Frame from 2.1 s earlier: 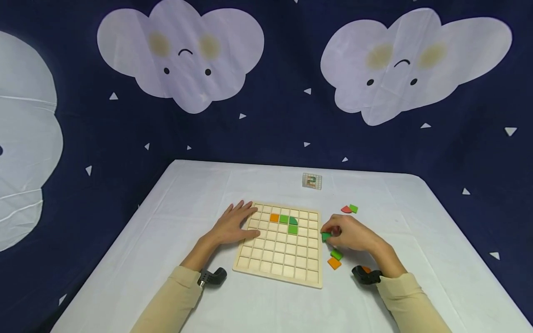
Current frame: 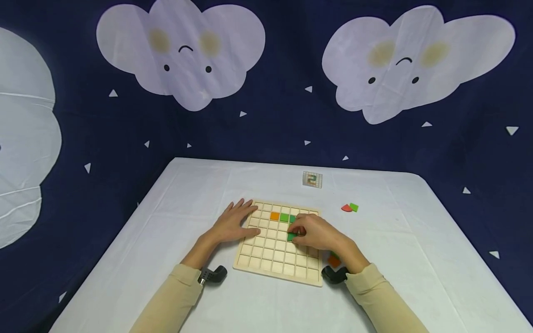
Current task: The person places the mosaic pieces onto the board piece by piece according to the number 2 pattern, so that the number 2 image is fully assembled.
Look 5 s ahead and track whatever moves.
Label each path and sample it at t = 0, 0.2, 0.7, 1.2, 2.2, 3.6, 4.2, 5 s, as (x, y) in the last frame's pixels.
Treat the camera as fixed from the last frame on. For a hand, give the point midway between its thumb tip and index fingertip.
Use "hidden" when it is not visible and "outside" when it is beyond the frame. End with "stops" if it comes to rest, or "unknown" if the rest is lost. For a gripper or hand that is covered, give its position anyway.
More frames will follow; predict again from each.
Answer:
light green square tile: (337, 253) (337, 253) (337, 253) (337, 253) (338, 250) (336, 247) (333, 243) (308, 234)
right hand: (290, 239) (291, 237) (299, 234) (314, 234) (335, 250) (337, 246) (334, 246) (307, 236)

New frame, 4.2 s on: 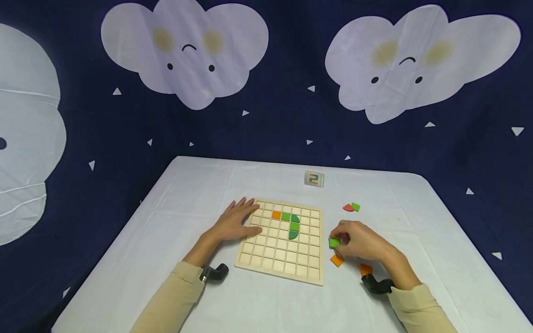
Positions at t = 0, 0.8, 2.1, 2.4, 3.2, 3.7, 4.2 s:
light green square tile: (334, 242) (309, 234) (283, 234) stops
right hand: (336, 245) (309, 235) (282, 237) (283, 236) (321, 208) (344, 198) (354, 201)

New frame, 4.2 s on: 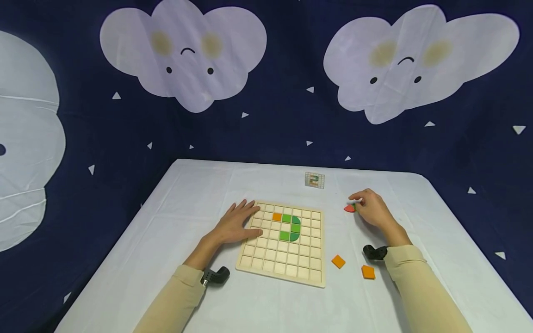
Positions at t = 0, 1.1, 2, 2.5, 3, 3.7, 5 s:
red quarter-circle tile: (349, 208) (343, 209) (340, 211) (329, 209) (314, 212) (292, 220) (274, 235)
right hand: (355, 202) (343, 208) (340, 211) (331, 211) (315, 215) (292, 224) (274, 237)

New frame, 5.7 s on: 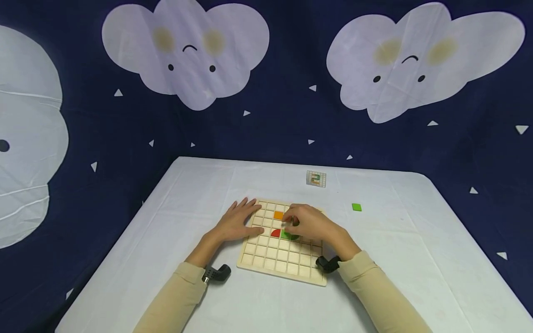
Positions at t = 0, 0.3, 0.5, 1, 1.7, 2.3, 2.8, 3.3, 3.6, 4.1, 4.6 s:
light green square tile: (356, 206) (356, 206) (356, 206) (356, 206) (356, 206) (357, 208) (354, 209) (347, 212) (341, 213) (334, 212) (323, 214)
right hand: (284, 228) (297, 218) (309, 212) (329, 208) (346, 208) (355, 207) (355, 209) (348, 212) (342, 212) (334, 212) (322, 214)

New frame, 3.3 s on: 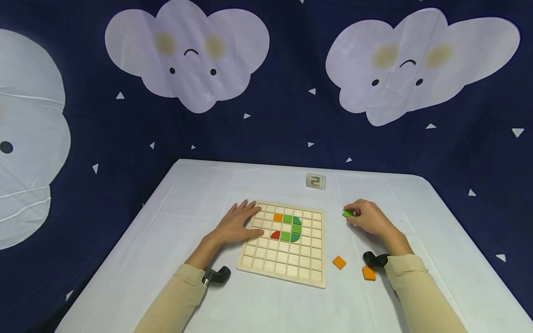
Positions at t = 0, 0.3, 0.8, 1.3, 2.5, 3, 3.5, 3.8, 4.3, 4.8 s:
light green square tile: (346, 214) (340, 214) (333, 213) (323, 216) (283, 236) (275, 243) stops
right hand: (348, 214) (341, 214) (334, 214) (321, 216) (282, 237) (274, 244) (270, 246) (270, 245) (287, 240) (307, 242)

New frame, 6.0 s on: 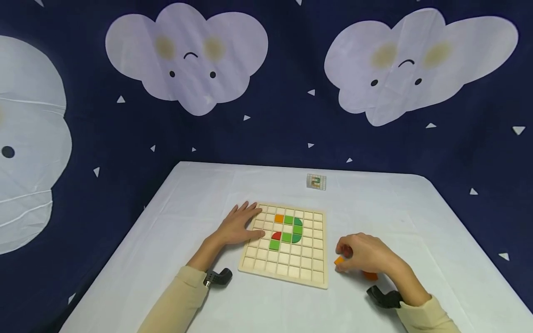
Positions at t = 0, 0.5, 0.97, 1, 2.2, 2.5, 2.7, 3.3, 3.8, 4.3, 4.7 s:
orange square tile: (340, 262) (340, 259) (332, 251) (332, 251) (295, 249) (288, 250) (285, 250) (278, 252) (272, 254) stops
right hand: (338, 262) (340, 262) (333, 255) (332, 254) (294, 253) (287, 254) (285, 254) (278, 254) (272, 257) (272, 257) (280, 254)

